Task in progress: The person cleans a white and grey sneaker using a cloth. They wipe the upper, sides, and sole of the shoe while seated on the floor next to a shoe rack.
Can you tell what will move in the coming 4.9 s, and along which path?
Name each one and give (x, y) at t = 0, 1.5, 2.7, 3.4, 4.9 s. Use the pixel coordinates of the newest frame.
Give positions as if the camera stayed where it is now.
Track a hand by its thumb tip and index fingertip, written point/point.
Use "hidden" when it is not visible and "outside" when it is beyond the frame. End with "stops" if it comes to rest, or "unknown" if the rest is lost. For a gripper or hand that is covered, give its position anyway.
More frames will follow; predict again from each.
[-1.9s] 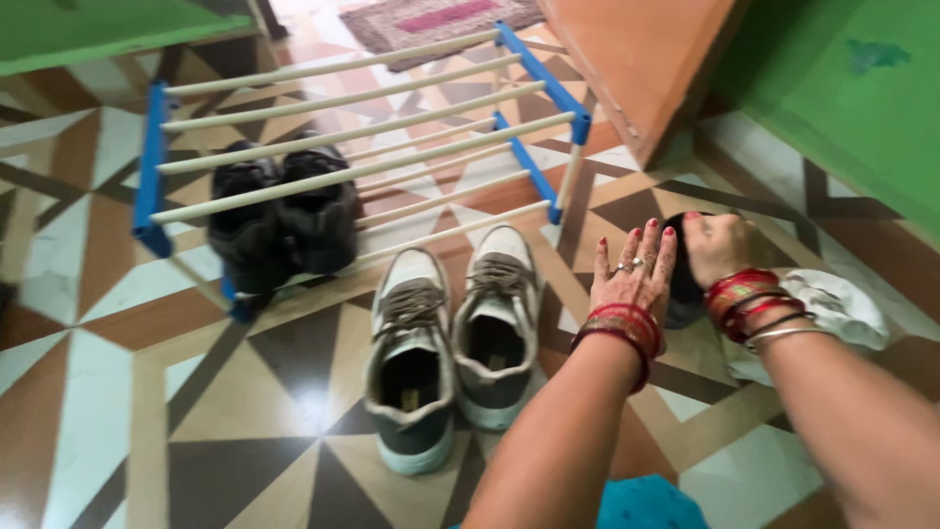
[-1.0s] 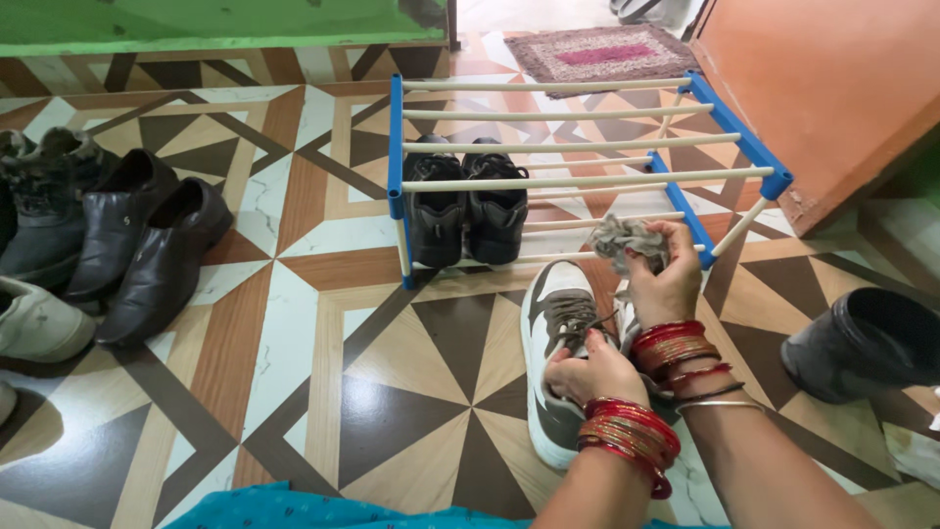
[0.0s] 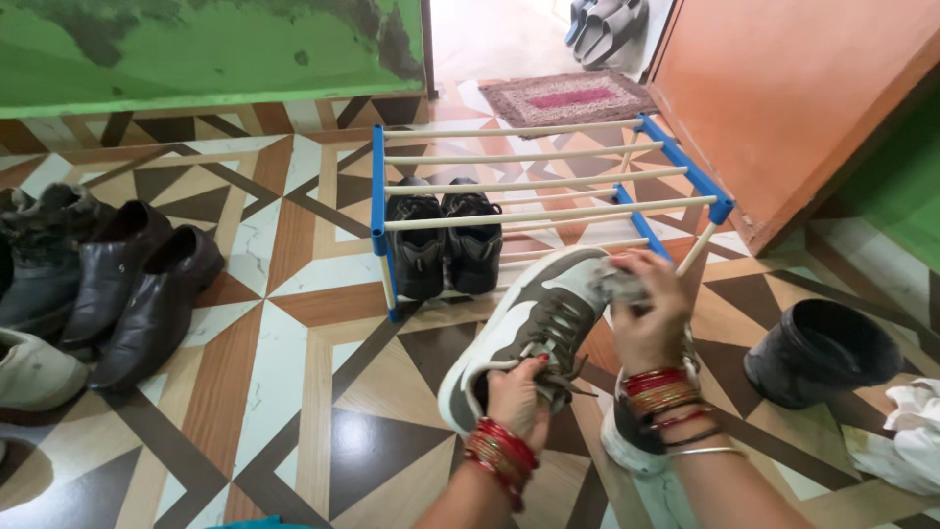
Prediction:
white and grey sneaker: (526, 335) (486, 358) (471, 371) (480, 368) (474, 360)
small grey cleaning cloth: (623, 285) (547, 292) (463, 342) (537, 307) (535, 295)
left hand: (541, 358)/(536, 339) (506, 386)/(504, 367) (524, 392)/(516, 379) (510, 387)/(502, 378) (498, 382)/(492, 372)
right hand: (617, 290)/(614, 257) (551, 319)/(526, 295) (482, 347)/(455, 336) (541, 303)/(521, 290) (542, 295)/(525, 284)

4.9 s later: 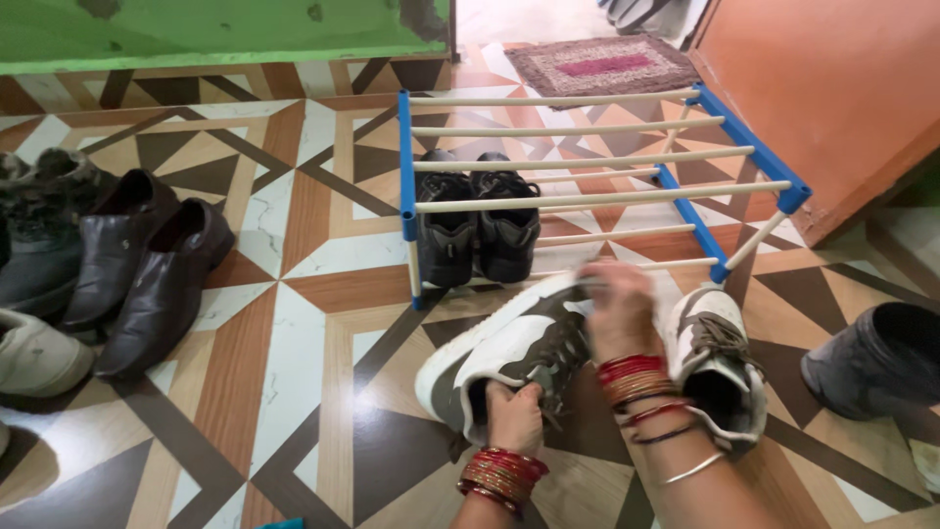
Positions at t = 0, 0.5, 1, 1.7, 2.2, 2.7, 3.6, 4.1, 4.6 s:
white and grey sneaker: (508, 353) (507, 358) (507, 351) (528, 346) (535, 343) (523, 337) (532, 317) (541, 322) (544, 335)
small grey cleaning cloth: (587, 287) (576, 281) (557, 274) (620, 273) (603, 267) (539, 326) (610, 273) (624, 273) (620, 247)
left hand: (537, 380)/(529, 367) (538, 383)/(533, 365) (529, 381)/(513, 357) (529, 378)/(516, 359) (538, 370)/(537, 355) (521, 361)/(528, 353) (509, 351)/(515, 341) (524, 357)/(525, 342) (537, 373)/(534, 347)
right hand: (595, 287)/(577, 274) (573, 293)/(554, 286) (561, 301)/(545, 302) (628, 284)/(627, 262) (607, 296)/(587, 262) (566, 315)/(536, 295) (609, 290)/(608, 253) (632, 279)/(634, 247) (647, 274)/(626, 247)

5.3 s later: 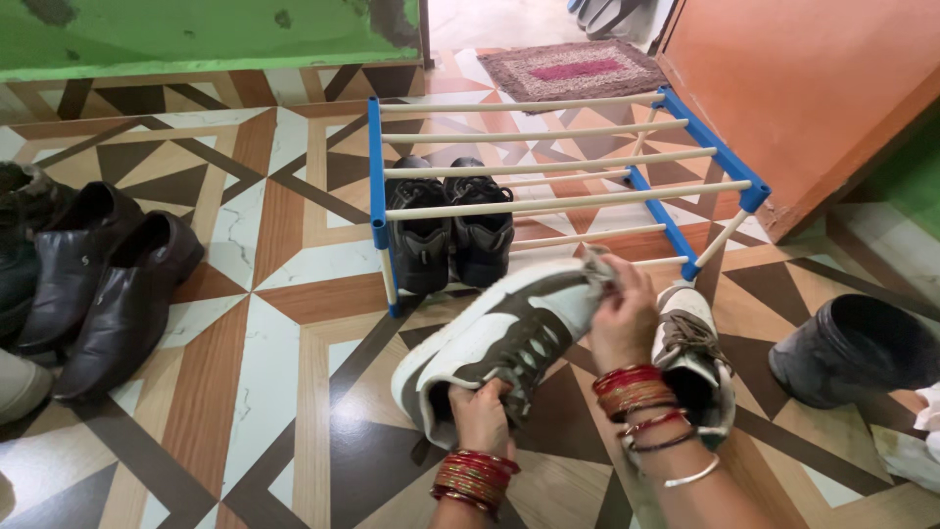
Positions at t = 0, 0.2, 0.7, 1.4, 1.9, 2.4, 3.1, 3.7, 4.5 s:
white and grey sneaker: (499, 341) (489, 351) (481, 348) (494, 342) (491, 338) (492, 334) (501, 328) (515, 332) (521, 330)
small grey cleaning cloth: (596, 270) (555, 272) (577, 271) (559, 277) (538, 297) (535, 312) (569, 262) (578, 223) (580, 307)
left hand: (502, 378)/(503, 365) (507, 380)/(514, 376) (500, 378)/(502, 365) (495, 369)/(496, 363) (490, 371)/(488, 353) (481, 361)/(488, 351) (477, 353)/(484, 342) (488, 357)/(498, 347) (509, 334)/(513, 326)
right hand: (613, 288)/(600, 253) (553, 312)/(539, 293) (565, 270)/(561, 258) (559, 334)/(554, 305) (541, 312)/(537, 289) (538, 337)/(528, 313) (575, 260)/(579, 244) (583, 233)/(582, 211) (576, 315)/(589, 296)

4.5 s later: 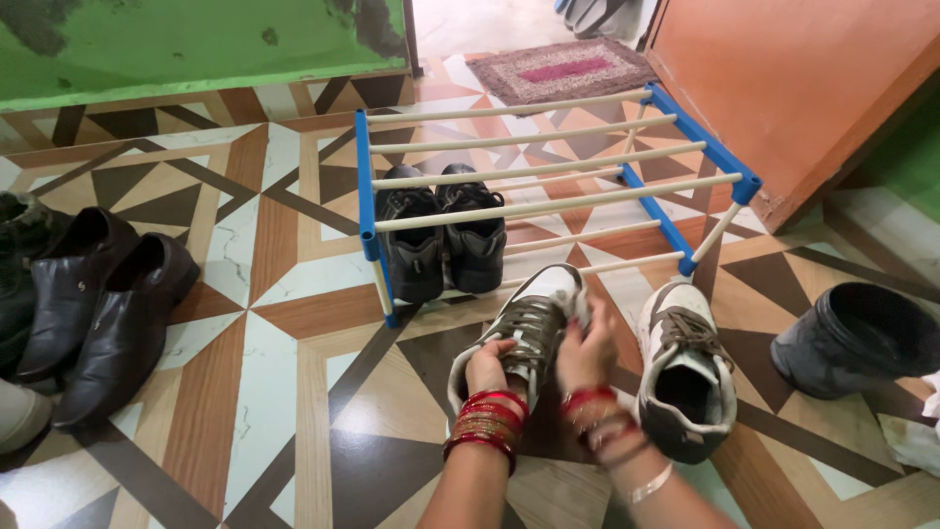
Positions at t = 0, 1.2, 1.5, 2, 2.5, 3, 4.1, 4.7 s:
white and grey sneaker: (521, 335) (519, 346) (531, 355) (500, 353) (513, 367) (526, 368) (525, 367) (520, 361)
small grey cleaning cloth: (579, 309) (572, 349) (594, 310) (487, 359) (532, 321) (563, 296) (573, 260) (563, 256)
left hand: (509, 340)/(513, 331) (479, 413)/(478, 394) (513, 390)/(483, 378) (452, 372)/(465, 399) (487, 376)/(484, 398) (502, 380)/(497, 401) (502, 380)/(499, 399) (493, 371)/(490, 398)
right hand: (575, 317)/(586, 298) (565, 350)/(579, 312) (605, 322)/(620, 294) (499, 371)/(478, 360) (536, 332)/(527, 324) (559, 312)/(560, 296) (581, 255)/(580, 244) (565, 247)/(570, 237)

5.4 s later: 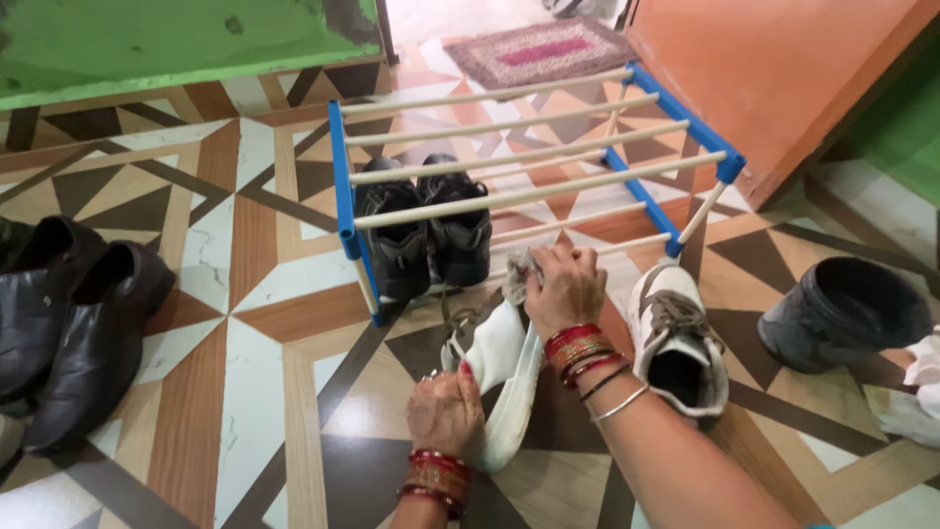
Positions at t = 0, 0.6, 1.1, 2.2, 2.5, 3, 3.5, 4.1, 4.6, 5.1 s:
white and grey sneaker: (496, 360) (494, 358) (498, 350) (506, 347) (503, 344) (512, 333) (520, 359) (539, 357) (549, 365) (562, 358)
small grey cleaning cloth: (521, 273) (527, 280) (527, 275) (542, 289) (507, 335) (493, 341) (550, 279) (565, 293) (564, 320) (564, 299)
left hand: (466, 367)/(467, 396) (466, 365)/(466, 391) (473, 360)/(470, 388) (488, 347)/(474, 357) (486, 345)/(472, 360) (475, 342)/(475, 367) (521, 428)/(486, 386) (523, 299)/(510, 305) (526, 299)/(511, 304) (533, 291)/(518, 293)
right hand: (527, 276)/(527, 263) (524, 299)/(528, 282) (534, 289)/(539, 275) (550, 296)/(547, 284) (523, 347)/(524, 330) (514, 350)/(508, 330) (558, 303)/(561, 290) (581, 303)/(566, 276) (585, 327)/(552, 298) (572, 301)/(554, 289)

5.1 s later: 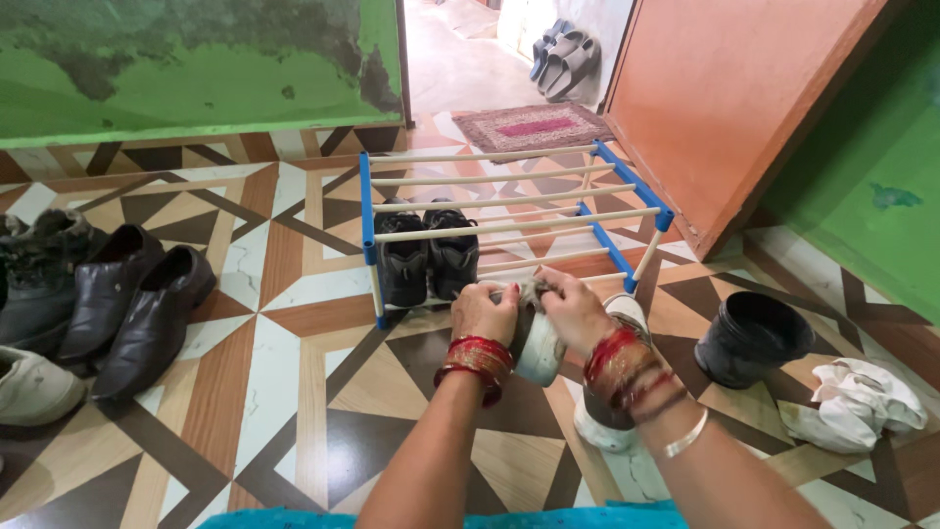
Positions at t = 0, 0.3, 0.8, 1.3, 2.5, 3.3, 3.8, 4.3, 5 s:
white and grey sneaker: (535, 341) (521, 321) (538, 319) (540, 321) (544, 332) (535, 308) (519, 308) (539, 317) (543, 299)
small grey cleaning cloth: (535, 291) (532, 300) (536, 268) (538, 275) (556, 259) (550, 290) (543, 244) (539, 208) (564, 237)
left hand: (513, 288)/(503, 293) (511, 272)/(500, 279) (515, 266)/(498, 276) (517, 270)/(504, 277) (522, 241)/(510, 262) (491, 241)/(485, 263) (477, 249)/(474, 272) (504, 239)/(499, 256) (497, 237)/(488, 257)
right hand: (540, 291)/(528, 284) (542, 329)/(529, 309) (537, 273)/(530, 258) (549, 275)/(541, 275) (569, 297)/(553, 278) (559, 340)/(548, 319) (543, 285)/(553, 266) (547, 246)/(558, 225) (574, 266)/(582, 250)

